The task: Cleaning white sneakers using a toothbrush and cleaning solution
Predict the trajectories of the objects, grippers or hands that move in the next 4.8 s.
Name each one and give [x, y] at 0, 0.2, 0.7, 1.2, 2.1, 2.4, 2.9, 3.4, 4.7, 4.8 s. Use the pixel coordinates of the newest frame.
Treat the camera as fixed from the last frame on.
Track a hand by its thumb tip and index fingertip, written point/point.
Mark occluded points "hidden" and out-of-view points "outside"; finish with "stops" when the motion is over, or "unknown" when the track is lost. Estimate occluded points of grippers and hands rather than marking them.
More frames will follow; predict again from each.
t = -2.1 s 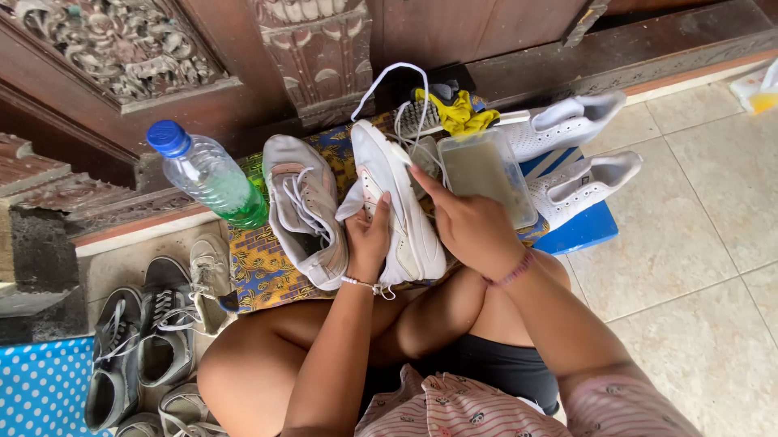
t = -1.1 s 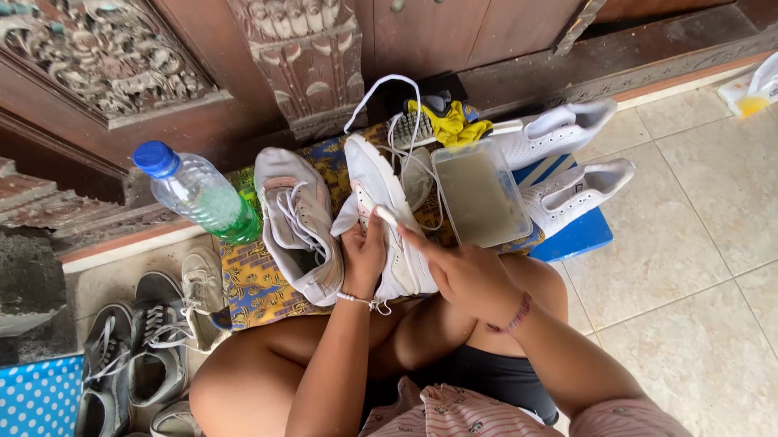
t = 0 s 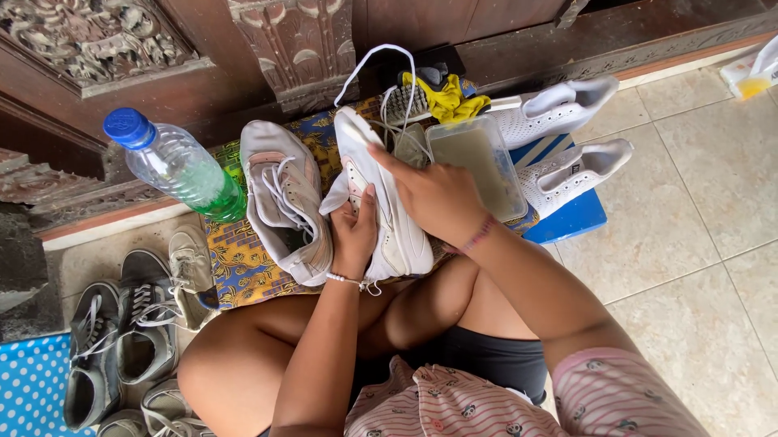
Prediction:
white and green toothbrush: [366, 142] [355, 121] [350, 125] [382, 194] [382, 225] [414, 222] [423, 230] [415, 208] [393, 146] [386, 125]
left hand: [381, 172]/[361, 166] [372, 192]/[360, 186] [377, 177]/[364, 169] [373, 177]/[365, 169] [344, 181]/[366, 183] [351, 180]/[374, 186] [368, 197]/[376, 203] [366, 200]/[365, 199] [360, 190]/[366, 206] [357, 188]/[364, 197]
right hand: [403, 178]/[371, 145] [389, 168]/[358, 131] [383, 163]/[359, 138] [430, 230]/[399, 205] [428, 247]/[393, 228] [469, 233]/[432, 228] [478, 240]/[439, 234] [468, 214]/[433, 210] [431, 169]/[402, 144] [422, 150]/[391, 121]

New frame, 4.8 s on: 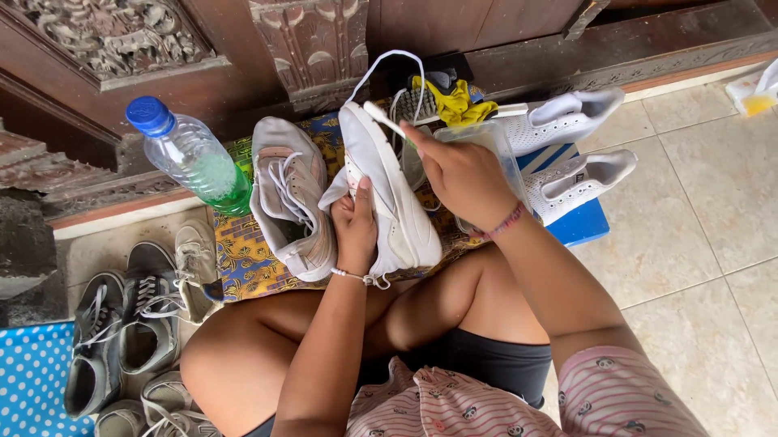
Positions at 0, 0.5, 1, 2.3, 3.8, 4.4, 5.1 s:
white unlaced sneaker: [387, 192] [376, 172] [378, 173] [376, 168] [373, 167] [371, 172] [368, 166]
white and green toothbrush: [394, 126] [371, 116] [417, 193] [401, 207] [381, 155] [377, 175] [358, 149]
left hand: [363, 189]/[370, 197] [368, 175]/[359, 176] [369, 179]/[354, 172] [373, 174]/[357, 168] [382, 172]/[371, 168] [376, 169]/[364, 161] [372, 180]/[362, 171]
right hand: [428, 151]/[399, 122] [401, 162]/[377, 127] [455, 233]/[422, 202] [439, 252]/[412, 218] [411, 197]/[390, 167] [411, 212]/[386, 184] [395, 191]/[367, 161]

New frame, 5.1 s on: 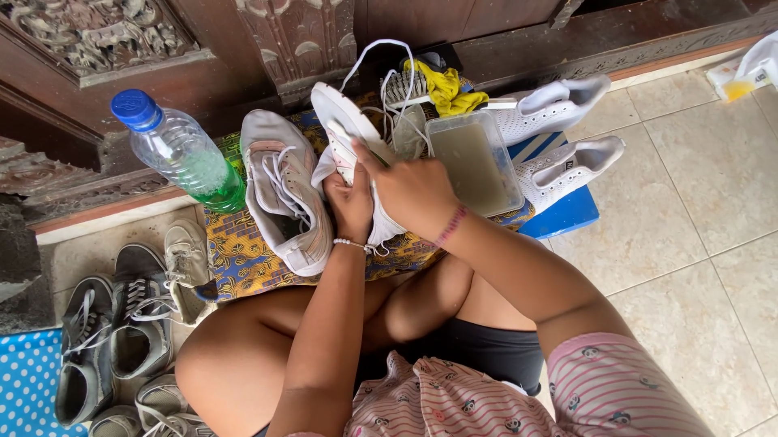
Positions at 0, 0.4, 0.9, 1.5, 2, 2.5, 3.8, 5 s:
white and green toothbrush: [349, 137] [374, 136] [356, 134] [321, 93] [400, 187] [429, 153] [407, 203] [370, 198]
left hand: [363, 172]/[353, 163] [366, 163]/[355, 155] [368, 166]/[358, 159] [364, 162]/[353, 147] [360, 165]/[349, 160] [360, 155]/[345, 147] [364, 151]/[349, 144] [306, 185]/[335, 154]
right hand: [388, 179]/[359, 150] [407, 177]/[380, 140] [391, 176]/[366, 146] [351, 123]/[332, 108] [435, 222]/[407, 190] [462, 186]/[437, 158] [450, 236]/[418, 209] [408, 210]/[380, 205]

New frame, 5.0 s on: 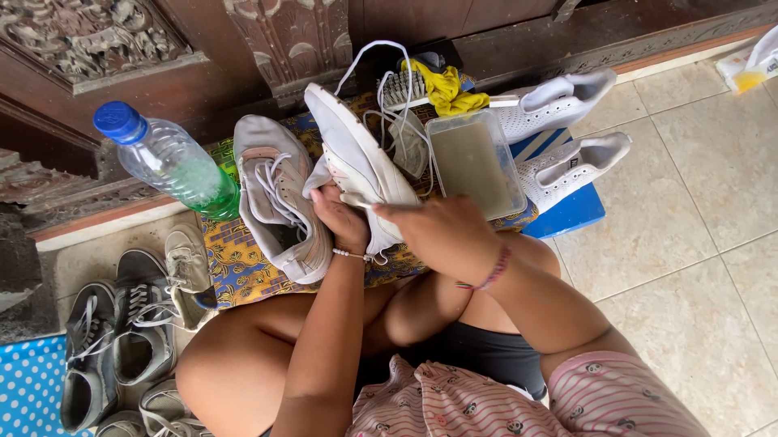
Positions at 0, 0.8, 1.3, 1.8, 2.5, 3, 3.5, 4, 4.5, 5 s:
white and green toothbrush: [368, 205] [405, 207] [391, 189] [418, 192] [372, 142] [346, 119] [364, 166] [399, 185] [408, 169] [395, 158]
left hand: [304, 191]/[333, 159] [300, 197]/[339, 161] [302, 193]/[337, 158] [363, 175]/[351, 166] [369, 172]/[357, 168] [370, 176]/[362, 168] [365, 177]/[357, 170] [362, 174]/[354, 167] [363, 175]/[356, 171] [365, 175]/[358, 173]
right hand: [408, 216]/[379, 211] [453, 216]/[427, 216] [442, 207]/[407, 199] [458, 198]/[427, 190] [411, 161]/[377, 142] [381, 149]/[351, 123] [404, 205]/[372, 169] [441, 221]/[401, 188] [450, 212]/[411, 173] [433, 190]/[402, 159]

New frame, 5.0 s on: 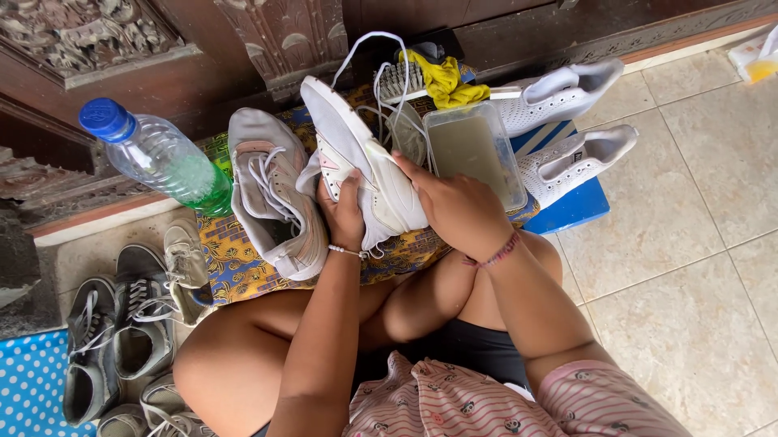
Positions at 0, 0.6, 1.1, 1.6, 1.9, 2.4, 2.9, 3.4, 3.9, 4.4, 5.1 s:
white and green toothbrush: [388, 154] [389, 159] [460, 174] [486, 184] [475, 166] [421, 137] [416, 164] [436, 185] [421, 202] [402, 183] [411, 201]
left hand: [358, 171]/[350, 169] [356, 172]/[348, 168] [352, 169]/[344, 166] [355, 169]/[343, 164] [353, 172]/[343, 165] [355, 170]/[345, 164] [356, 166]/[346, 163] [352, 164]/[346, 162] [347, 162]/[343, 160] [347, 163]/[343, 159] [325, 156]/[338, 155]
right hand: [427, 187]/[395, 155] [430, 193]/[395, 163] [495, 218]/[465, 177] [518, 214]/[494, 189] [510, 188]/[485, 165] [447, 166]/[430, 144] [450, 177]/[430, 167] [477, 198]/[447, 182] [464, 208]/[465, 227] [441, 183]/[418, 189] [446, 191]/[432, 196]

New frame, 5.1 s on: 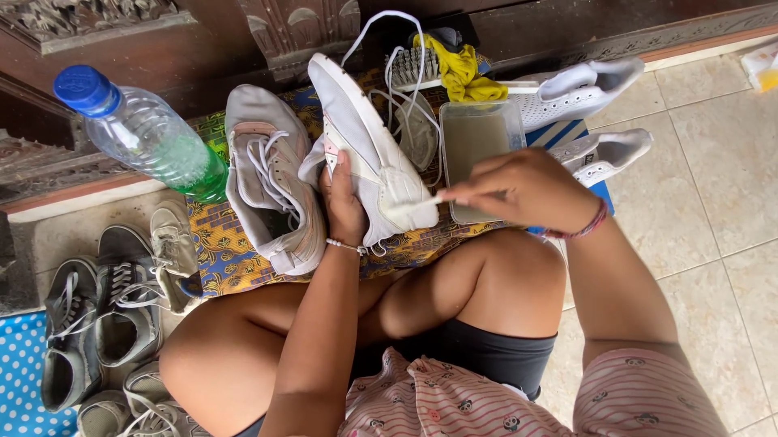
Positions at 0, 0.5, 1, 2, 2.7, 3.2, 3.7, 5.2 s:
white and green toothbrush: [428, 203] [425, 171] [409, 170] [359, 174] [388, 199] [379, 189] [379, 192] [451, 177]
left hand: [335, 148]/[349, 146] [324, 147]/[344, 126] [313, 170]/[337, 135] [317, 190]/[352, 150] [305, 190]/[351, 154] [306, 188]/[351, 159] [306, 185]/[337, 143] [404, 234]/[391, 201]
right hand: [466, 194]/[450, 198] [456, 167]/[440, 166] [438, 159]/[422, 156] [399, 171]/[381, 172] [433, 184]/[409, 191] [425, 175]/[401, 181] [427, 177]/[399, 183] [496, 201]/[463, 175]

